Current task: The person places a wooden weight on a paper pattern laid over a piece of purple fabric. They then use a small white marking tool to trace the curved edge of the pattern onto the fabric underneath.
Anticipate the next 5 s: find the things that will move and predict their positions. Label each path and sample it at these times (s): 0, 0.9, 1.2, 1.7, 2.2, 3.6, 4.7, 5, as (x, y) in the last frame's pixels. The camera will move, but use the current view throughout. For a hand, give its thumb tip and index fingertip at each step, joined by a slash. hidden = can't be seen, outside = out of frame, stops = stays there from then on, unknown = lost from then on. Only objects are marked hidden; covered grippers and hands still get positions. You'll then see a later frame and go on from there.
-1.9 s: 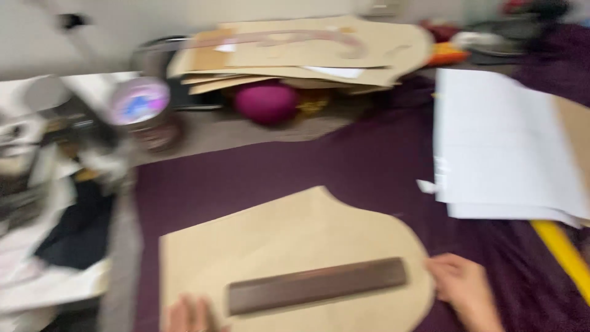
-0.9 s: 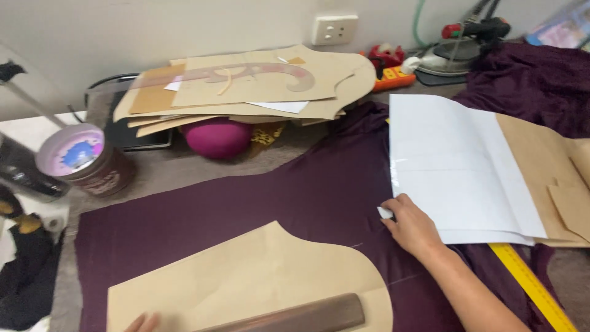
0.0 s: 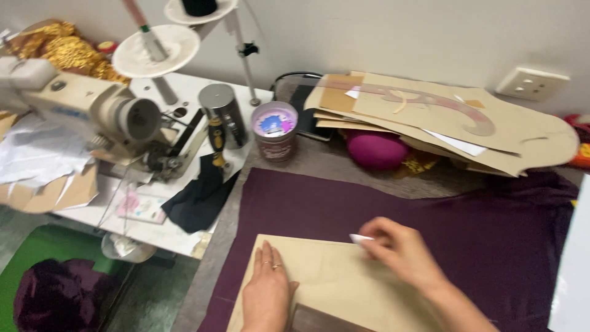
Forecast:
small white tailor's chalk: (360, 240) (262, 231) (261, 231) (307, 222) (354, 213) (389, 246) (423, 246) (410, 243)
left hand: (295, 287)/(272, 248) (292, 281)/(273, 244) (289, 284)/(277, 251) (296, 282)/(274, 243) (300, 275)/(279, 244) (396, 296)/(407, 260) (405, 300)/(408, 264) (392, 298)/(386, 257)
right hand: (362, 243)/(364, 240) (256, 232)/(254, 230) (254, 233)/(254, 231) (264, 234)/(267, 238) (352, 215)/(346, 212) (397, 243)/(394, 244) (428, 244)/(426, 244) (417, 241)/(413, 242)

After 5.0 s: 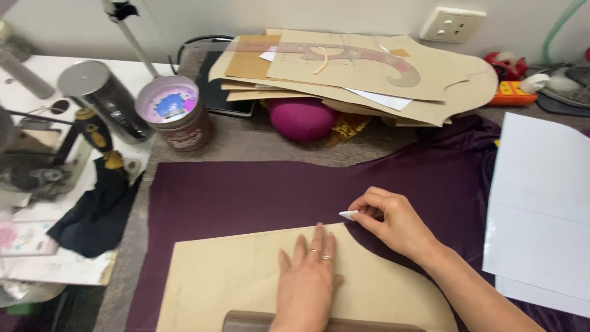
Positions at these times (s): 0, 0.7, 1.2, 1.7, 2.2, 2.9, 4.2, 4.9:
small white tailor's chalk: (348, 215) (190, 238) (188, 240) (214, 238) (216, 236) (245, 234) (281, 229) (279, 229)
left hand: (335, 277)/(325, 235) (242, 282)/(226, 251) (243, 284)/(231, 264) (240, 282)/(230, 246) (240, 279)/(237, 245) (238, 278)/(239, 243) (279, 272)/(270, 239) (310, 269)/(298, 240)
right hand: (350, 215)/(347, 216) (191, 236)/(191, 237) (190, 240)/(189, 239) (220, 237)/(218, 239) (224, 233)/(220, 235) (250, 233)/(254, 237) (289, 230)/(287, 231) (286, 226)/(282, 228)

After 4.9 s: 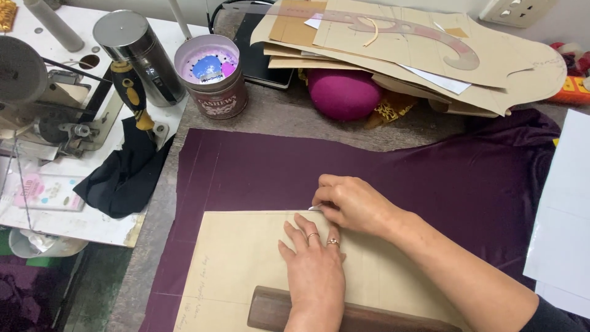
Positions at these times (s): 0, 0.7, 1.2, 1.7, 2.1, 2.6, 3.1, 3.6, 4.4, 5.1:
small white tailor's chalk: (315, 208) (344, 209) (356, 204) (349, 208) (379, 208) (413, 206) (410, 216) (417, 215) (423, 216) (395, 205)
left hand: (340, 253)/(329, 223) (341, 252)/(338, 218) (365, 252)/(351, 218) (363, 254)/(361, 233) (363, 254)/(371, 219) stops
right hand: (323, 207)/(318, 209) (353, 210)/(351, 211) (365, 203)/(361, 205) (356, 207)/(353, 209) (388, 209)/(387, 210) (417, 205)/(414, 207) (419, 212)/(405, 209) (422, 221)/(411, 213) (427, 220)/(420, 215) (398, 208)/(390, 203)

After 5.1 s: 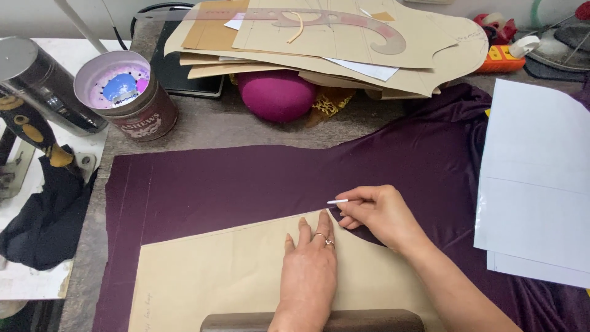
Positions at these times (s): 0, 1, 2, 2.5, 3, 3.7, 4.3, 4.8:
small white tailor's chalk: (338, 202) (333, 212) (341, 220) (352, 229) (351, 227) (370, 234) (365, 235) (404, 239)
left hand: (323, 257)/(326, 220) (323, 257)/(329, 225) (321, 261)/(332, 223) (320, 262)/(331, 224) (321, 267)/(346, 237) (322, 273)/(354, 241) (330, 277)/(366, 243) (348, 273)/(359, 243)
right hand: (340, 205)/(335, 201) (337, 210)/(333, 209) (346, 218)/(341, 219) (358, 226)/(353, 230) (359, 226)/(351, 226) (376, 232)/(370, 233) (373, 236)/(370, 237) (408, 239)/(406, 242)

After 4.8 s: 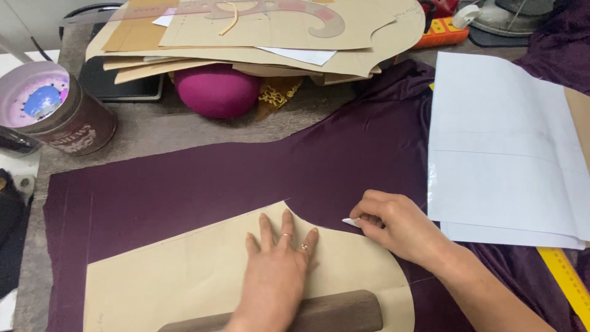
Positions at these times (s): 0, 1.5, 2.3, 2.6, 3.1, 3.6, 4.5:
small white tailor's chalk: (351, 221) (366, 229) (374, 235) (401, 236) (387, 236) (377, 233) (392, 241)
left hand: (304, 263)/(314, 231) (384, 280)/(352, 239) (387, 279)/(367, 242) (392, 284)/(365, 245) (410, 298)/(383, 250) stops
right hand: (354, 221)/(353, 224) (375, 231)/(373, 235) (382, 236)/(381, 240) (407, 237)/(397, 229) (394, 235)/(392, 237) (386, 233)/(379, 236) (397, 245)/(393, 242)

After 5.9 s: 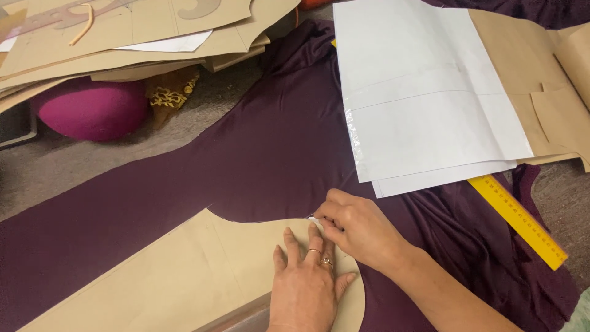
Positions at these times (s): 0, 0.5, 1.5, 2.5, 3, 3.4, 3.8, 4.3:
small white tailor's chalk: (314, 220) (336, 229) (349, 243) (361, 250) (353, 249) (370, 264) (362, 260) (382, 285)
left hand: (353, 273)/(326, 231) (354, 274)/(325, 233) (354, 280)/(331, 239) (357, 289)/(343, 250) (357, 294)/(347, 256) (359, 300)/(349, 256) (358, 303)/(351, 263) (359, 305)/(352, 262)
right hand: (321, 222)/(323, 224) (346, 230)/(342, 234) (358, 245)/(357, 250) (368, 253)/(362, 253) (361, 253)/(359, 255) (378, 270)/(375, 274) (370, 263)/(366, 269) (386, 288)/(384, 286)

